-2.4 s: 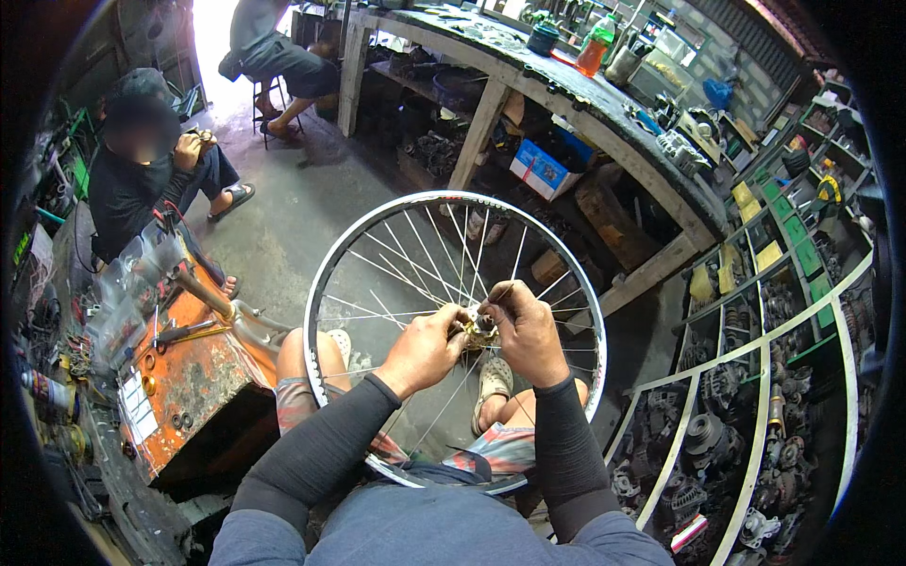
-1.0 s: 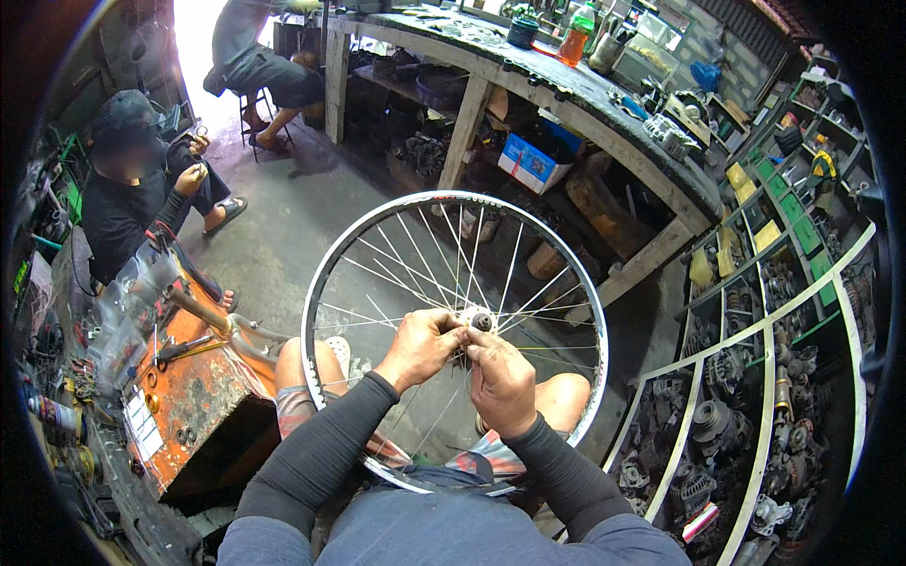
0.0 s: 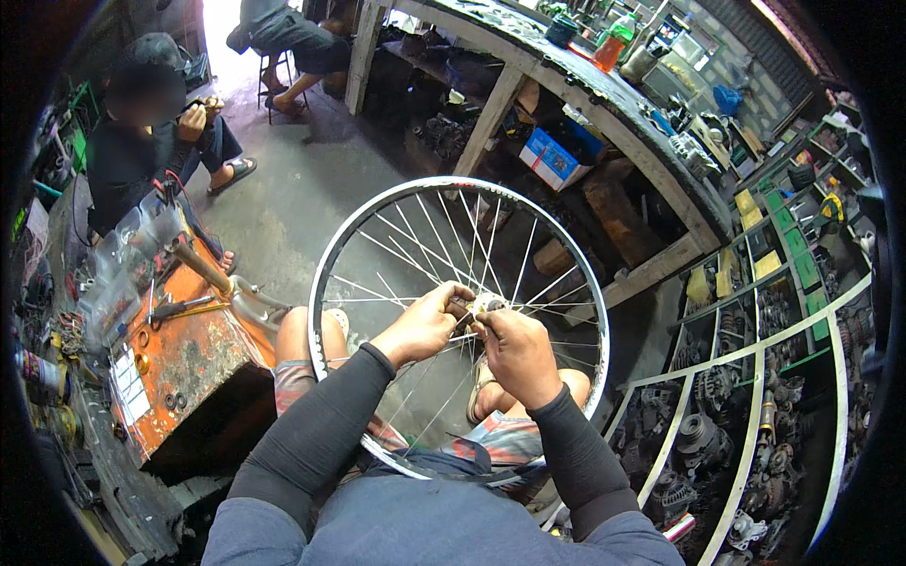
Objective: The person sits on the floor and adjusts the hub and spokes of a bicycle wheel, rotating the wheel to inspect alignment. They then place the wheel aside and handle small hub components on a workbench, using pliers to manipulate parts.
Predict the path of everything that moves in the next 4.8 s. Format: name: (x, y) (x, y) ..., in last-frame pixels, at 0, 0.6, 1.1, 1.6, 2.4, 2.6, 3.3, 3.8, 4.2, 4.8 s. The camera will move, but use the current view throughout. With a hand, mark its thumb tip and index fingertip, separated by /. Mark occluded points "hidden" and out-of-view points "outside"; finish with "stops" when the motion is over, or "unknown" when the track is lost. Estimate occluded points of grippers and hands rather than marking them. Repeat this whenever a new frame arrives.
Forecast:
left hand: (450, 322)/(472, 300) (440, 323)/(449, 318) (413, 325)/(413, 325) (408, 334)/(394, 329) (407, 347)/(400, 355) (410, 352)/(402, 359) (397, 350)/(388, 361) (393, 363)/(381, 362) (401, 356)/(407, 352) (333, 302)/(316, 311)
right hand: (480, 329)/(483, 325) (499, 308)/(496, 303) (481, 314)/(483, 302) (477, 317)/(476, 301) (470, 334)/(474, 300) (476, 325)/(476, 312) (469, 334)/(471, 305) (480, 339)/(478, 293) (473, 341)/(472, 305) (487, 341)/(485, 291)

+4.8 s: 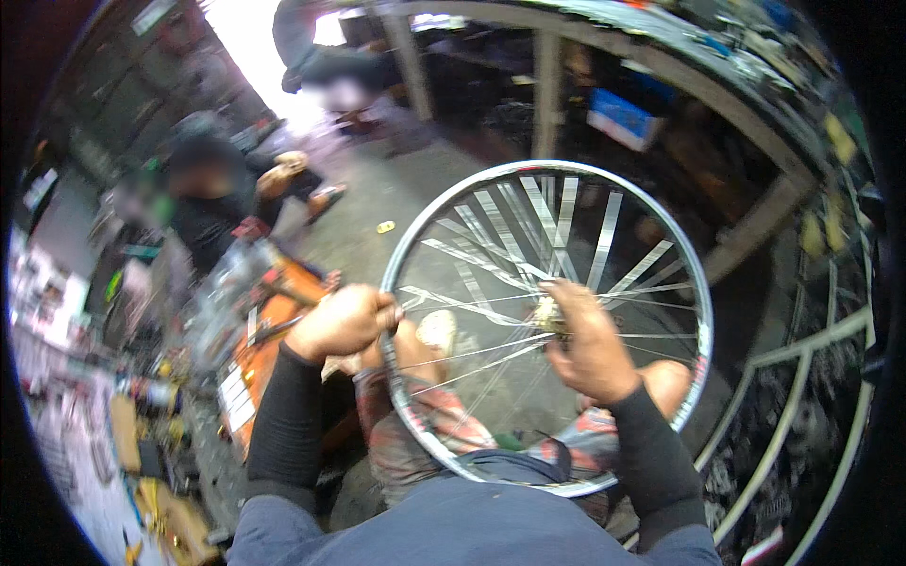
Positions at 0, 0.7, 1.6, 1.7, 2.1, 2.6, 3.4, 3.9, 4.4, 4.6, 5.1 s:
left hand: (400, 313)/(388, 322) (214, 386)/(207, 384) (500, 354)/(484, 351) (494, 358)/(476, 353) (479, 362)/(483, 346) (483, 362)/(479, 347) (477, 352)/(478, 345) stops
right hand: (562, 338)/(550, 285) (568, 339)/(554, 278) (611, 306)/(613, 289) (611, 308)/(614, 293) (631, 306)/(634, 278) (531, 416)/(549, 398) (536, 380)/(546, 367) (533, 373)/(526, 382) (531, 409)/(540, 404) (579, 376)/(583, 375) (578, 355)/(578, 360)

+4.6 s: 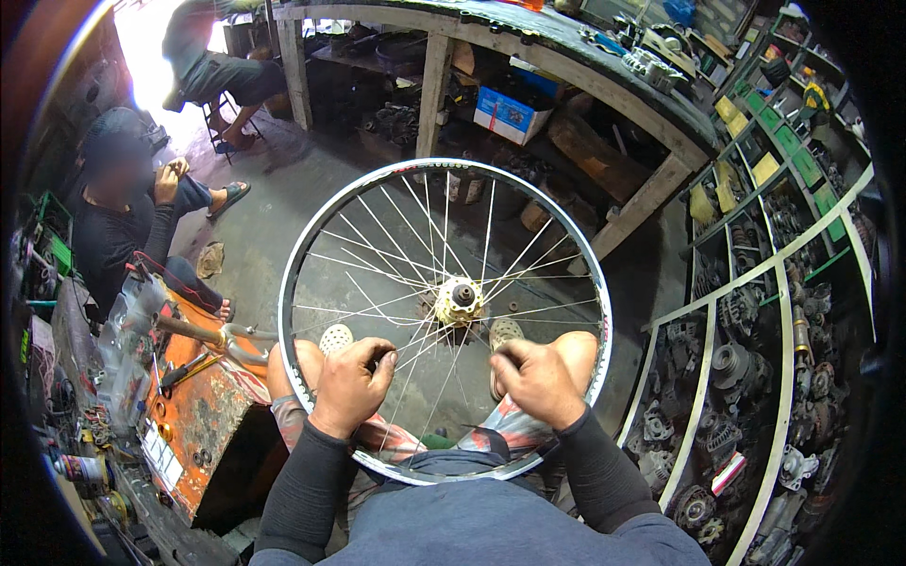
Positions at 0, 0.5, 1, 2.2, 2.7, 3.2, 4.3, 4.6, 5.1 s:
spoked bicycle wheel with gold hub: (453, 308) (451, 309) (449, 312) (437, 300) (418, 306) (405, 304) (374, 295) (379, 293) (382, 292)
left hand: (391, 357)/(391, 350) (389, 355)/(389, 348) (389, 354)/(388, 349) (413, 311)/(405, 291) (407, 296)/(394, 284) (383, 263)/(367, 224) (323, 223)/(316, 200) (332, 222)/(323, 200) (350, 218)/(343, 198)
right hand: (495, 360)/(498, 359) (487, 341)/(488, 346) (547, 297)/(550, 296) (452, 321)/(463, 266) (424, 333)/(435, 292) (494, 261)/(509, 239) (534, 267)/(530, 254) stops

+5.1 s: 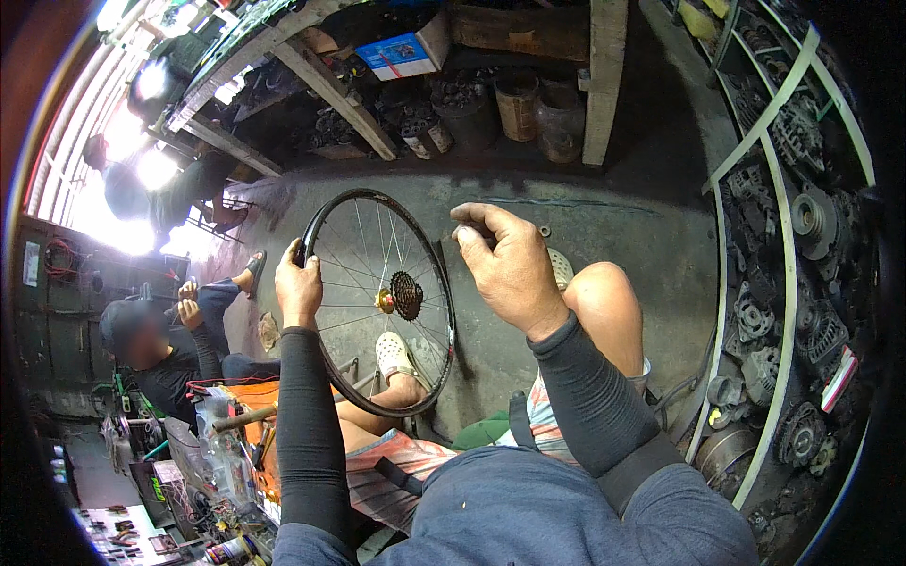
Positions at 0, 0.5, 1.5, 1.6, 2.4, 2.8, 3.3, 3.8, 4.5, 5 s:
spoked bicycle wheel with gold hub: (384, 300) (385, 299) (383, 307) (383, 307) (384, 302) (393, 304) (403, 306) (384, 288) (403, 275) (411, 276)
left hand: (313, 257)/(300, 241) (314, 256)/(301, 242) (308, 265)/(295, 251) (308, 265)/(295, 251) (311, 261)/(299, 246) (332, 262)/(315, 244) (368, 241)/(357, 232) (301, 278)/(289, 267) (347, 272)/(329, 261) (373, 290)/(365, 280)
right hand: (462, 231)/(457, 213) (462, 232)/(458, 215) (456, 245)/(451, 229) (456, 245)/(451, 229) (453, 242)/(449, 226) (454, 244)/(449, 227) (413, 341)/(404, 268) (450, 221)/(412, 188) (452, 195)/(424, 172) (463, 209)/(443, 172)

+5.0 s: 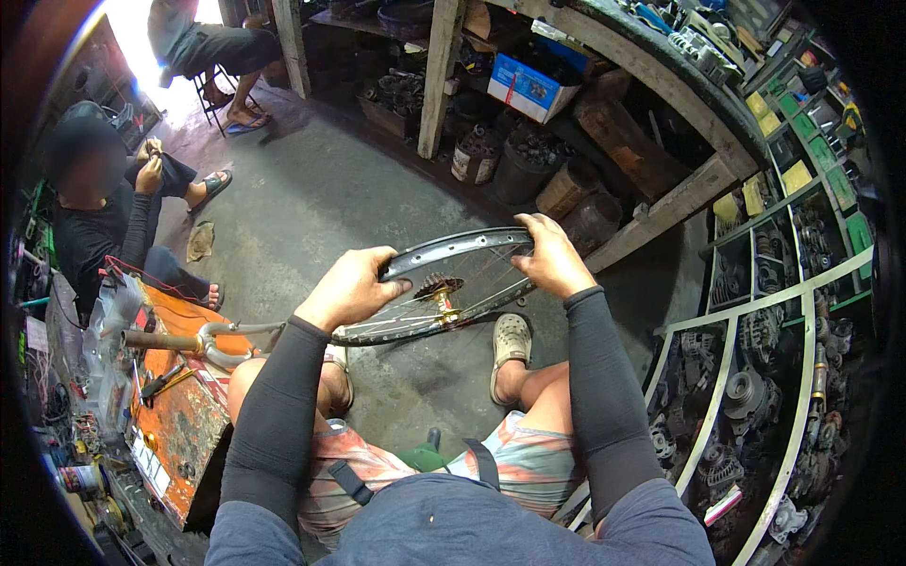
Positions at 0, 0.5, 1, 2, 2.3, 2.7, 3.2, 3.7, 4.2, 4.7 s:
spoked bicycle wheel with gold hub: (442, 290) (455, 305) (454, 300) (448, 290) (472, 232) (483, 332) (532, 420) (562, 436) (520, 414) (522, 408)
left hand: (405, 285)/(396, 268) (425, 340)/(424, 316) (422, 306)/(422, 273) (422, 323)/(424, 306) (400, 274)/(418, 258) (447, 359)/(462, 342) (474, 438)/(499, 410) (521, 483)/(571, 445) (480, 455)/(525, 437) (509, 476)/(530, 439)
right hand: (516, 259)/(518, 218) (504, 276)/(498, 252) (505, 266)/(508, 248) (521, 278)/(535, 260) (679, 315)/(672, 306) (647, 411)/(655, 395) (557, 474)/(562, 453) (601, 454)/(592, 436) (565, 446)/(533, 413) (563, 425)/(569, 406)

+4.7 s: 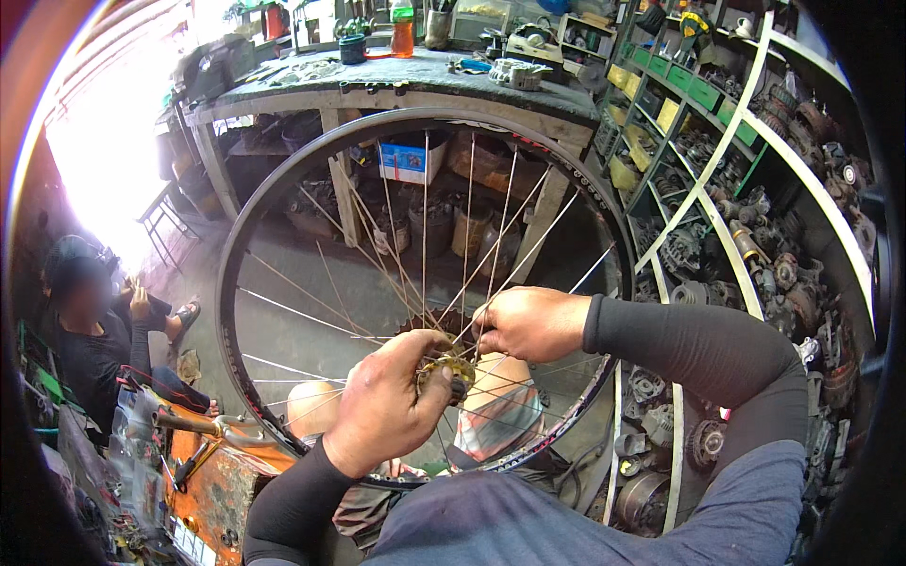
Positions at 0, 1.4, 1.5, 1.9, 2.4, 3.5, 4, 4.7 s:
left hand: (441, 374)/(444, 348) (450, 404)/(447, 386) (451, 404)/(444, 376) (456, 399)/(445, 369) (463, 426)/(456, 398) (439, 422)/(462, 401) (422, 337)/(434, 334) (437, 340)/(448, 328)
right hand: (480, 349)/(486, 342) (490, 378)/(477, 368) (488, 379)/(486, 370) (480, 369)/(472, 359) (496, 397)/(497, 396) (477, 351)/(476, 369) (450, 331)/(449, 338) (464, 328)/(474, 332)

